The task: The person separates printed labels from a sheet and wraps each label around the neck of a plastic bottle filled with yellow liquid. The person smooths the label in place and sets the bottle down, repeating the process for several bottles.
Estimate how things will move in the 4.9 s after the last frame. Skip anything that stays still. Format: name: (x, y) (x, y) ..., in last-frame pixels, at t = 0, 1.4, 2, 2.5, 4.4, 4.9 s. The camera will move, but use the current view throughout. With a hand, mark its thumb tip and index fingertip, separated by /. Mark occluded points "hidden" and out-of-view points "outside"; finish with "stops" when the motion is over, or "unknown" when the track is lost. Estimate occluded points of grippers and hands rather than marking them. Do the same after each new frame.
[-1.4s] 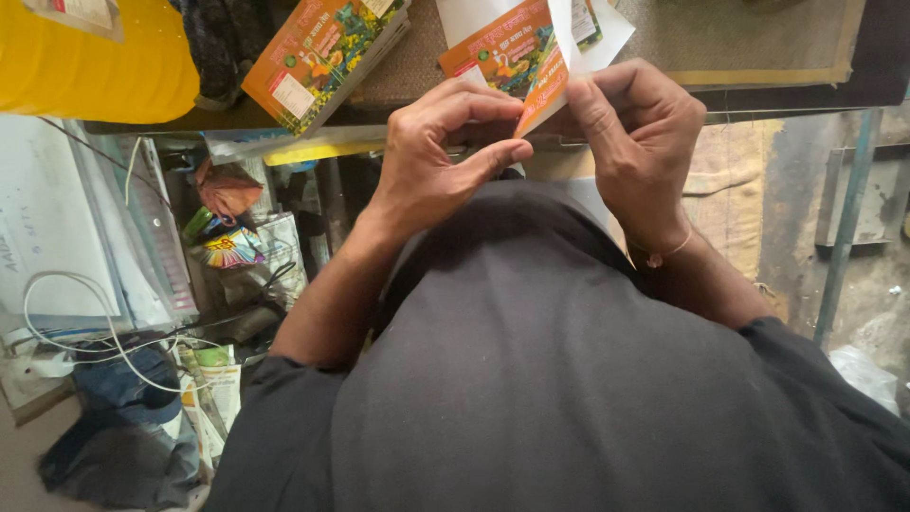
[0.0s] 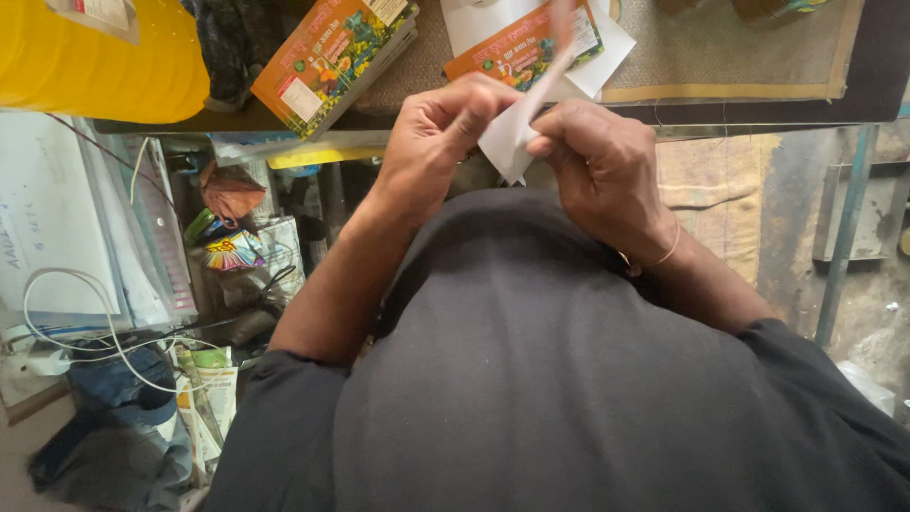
orange printed label: (529, 111) (484, 96) (457, 122) (283, 126) (781, 117) (740, 138)
white backing paper piece: hidden (576, 37) (598, 36) outside (588, 44) (588, 44)
left hand: (488, 100)/(518, 104) (414, 114)/(460, 81) (346, 150)/(401, 108) (279, 182)/(279, 132) unknown
right hand: (539, 130)/(544, 129) (605, 54)/(558, 49) (663, 11)/(631, 16) (556, 16)/(558, 9) (864, 171)/(898, 177) (822, 177)/(845, 177)

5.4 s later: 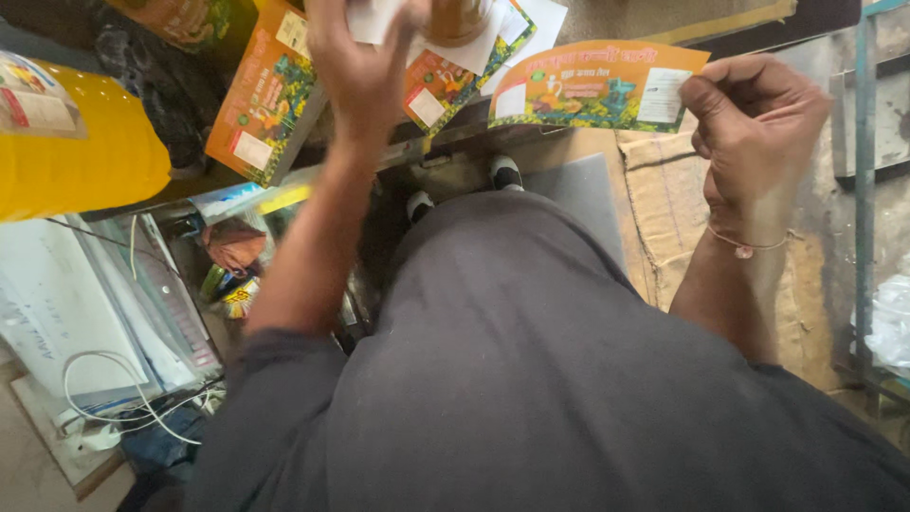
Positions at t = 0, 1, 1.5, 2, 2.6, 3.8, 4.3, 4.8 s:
orange printed label: (597, 87) (411, 55) (434, 27) outside outside outside hidden hidden
slim bottle of yellow oil: (458, 20) (458, 20) (458, 20) (458, 20) outside outside hidden hidden
left hand: outside (392, 65)/(383, 74) (388, 55)/(374, 68) (384, 27)/(373, 34) (469, 24)/outside outside (413, 139)/(379, 115) (433, 125)/(434, 105)

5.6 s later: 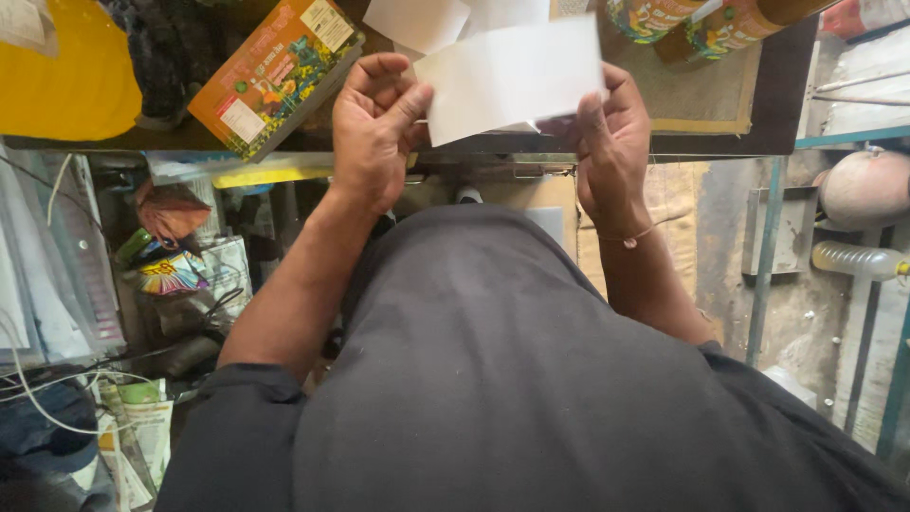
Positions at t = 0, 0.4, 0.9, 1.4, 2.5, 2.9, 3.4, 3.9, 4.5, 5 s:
orange printed label: (509, 78) (524, 96) (474, 134) (473, 133) (468, 120) (485, 131) (472, 147) (472, 135) (536, 119) (663, 111)
white backing paper piece: hidden hidden hidden hidden (669, 51) (540, 84) stops
white backing paper piece: hidden hidden hidden hidden hidden hidden hidden hidden (441, 223) (480, 69)
left hand: (426, 88)/(406, 60) (465, 131)/(473, 100) (501, 158)/(482, 123) (481, 142)/(448, 120) (454, 133)/(445, 100) (445, 103)/(472, 91) (463, 118)/(456, 82) (455, 119)/(455, 85) (360, 199)/(346, 197) (510, 32)/(500, 22)
right hand: (586, 94)/(584, 71) (574, 106)/(654, 45) (518, 140)/(507, 134) (531, 134)/(521, 126) (702, 61)/(706, 67) (518, 128)/(536, 136) (533, 117)/(546, 115) (526, 137)/(533, 140) (579, 128)/(587, 126) (646, 154)/(647, 166)

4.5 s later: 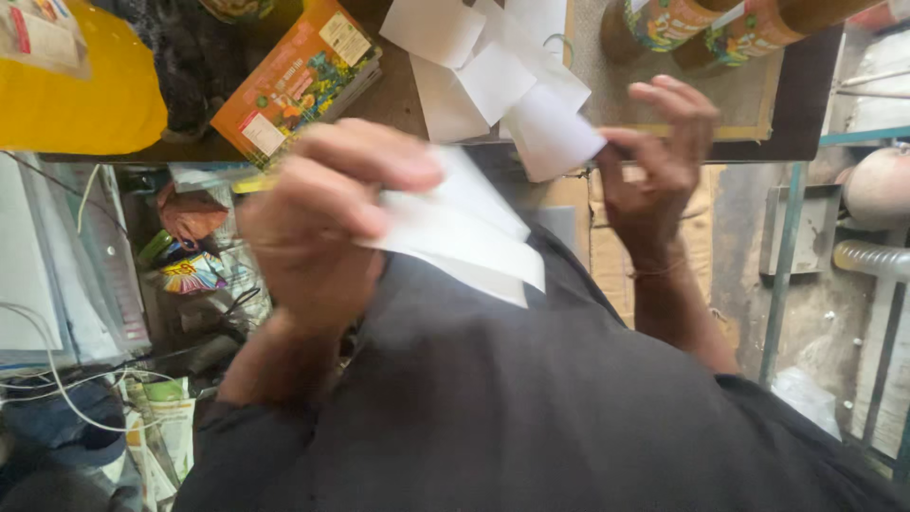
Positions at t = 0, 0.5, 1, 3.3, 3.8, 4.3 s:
orange printed label: (552, 132) (677, 124) (606, 179) (250, 243) (228, 212) (185, 222)
white backing paper piece: (458, 235) (494, 78) (429, 80) stops
left hand: (387, 229)/(374, 228) (526, 49)/(517, 40) (603, 150)/(640, 129) (174, 305)/(147, 309) (134, 275)/(118, 275) (100, 251)/(75, 250)
right hand: (594, 140)/(602, 139) (661, 166)/(663, 177) (646, 177)/(650, 174) unknown

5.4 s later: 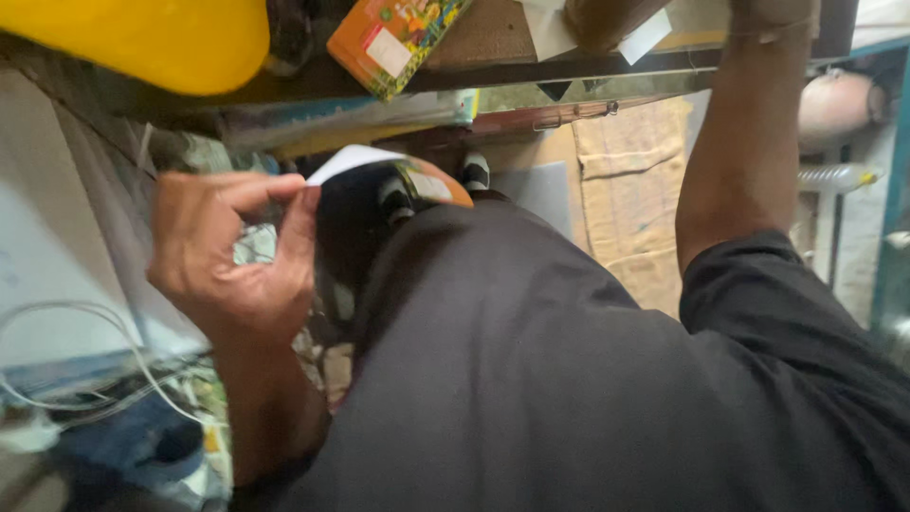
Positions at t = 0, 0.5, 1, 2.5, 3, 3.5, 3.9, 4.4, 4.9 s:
orange printed label: (391, 168) (436, 172) (543, 169) hidden hidden (591, 26) outside outside outside
slim bottle of yellow oil: hidden hidden hidden hidden hidden (612, 29) outside outside outside
left hand: (314, 183)/(289, 187) (360, 184)/(344, 186) (490, 192)/(478, 190) unknown

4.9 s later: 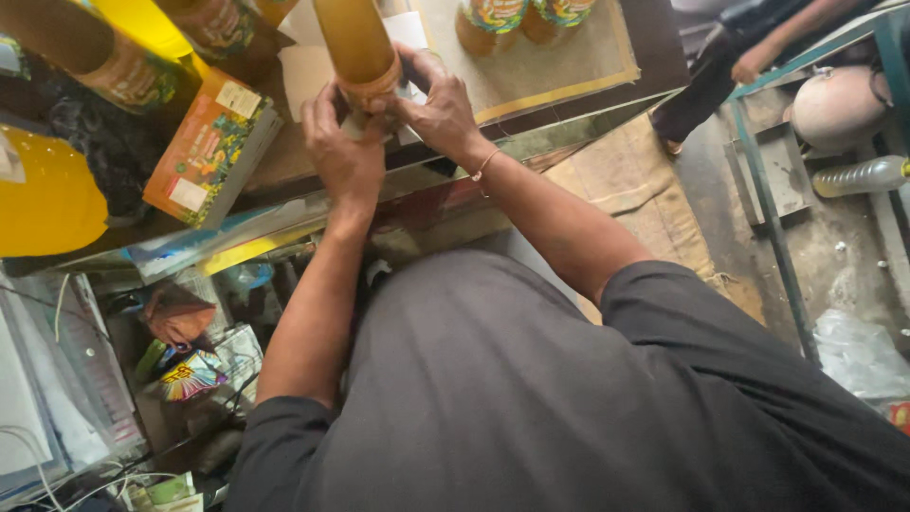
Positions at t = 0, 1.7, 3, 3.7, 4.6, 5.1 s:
orange printed label: (371, 88) (299, 34) hidden hidden hidden hidden
slim bottle of yellow oil: (357, 46) (306, 43) (306, 43) hidden hidden hidden
slim bottle of yellow oil: hidden hidden hidden (474, 48) (457, 89) hidden
left hand: (379, 107)/(335, 75) (294, 145)/(304, 137) (250, 279)/(255, 256) (264, 288)/(273, 269) unknown
right hand: (373, 105)/(388, 45) outside unknown

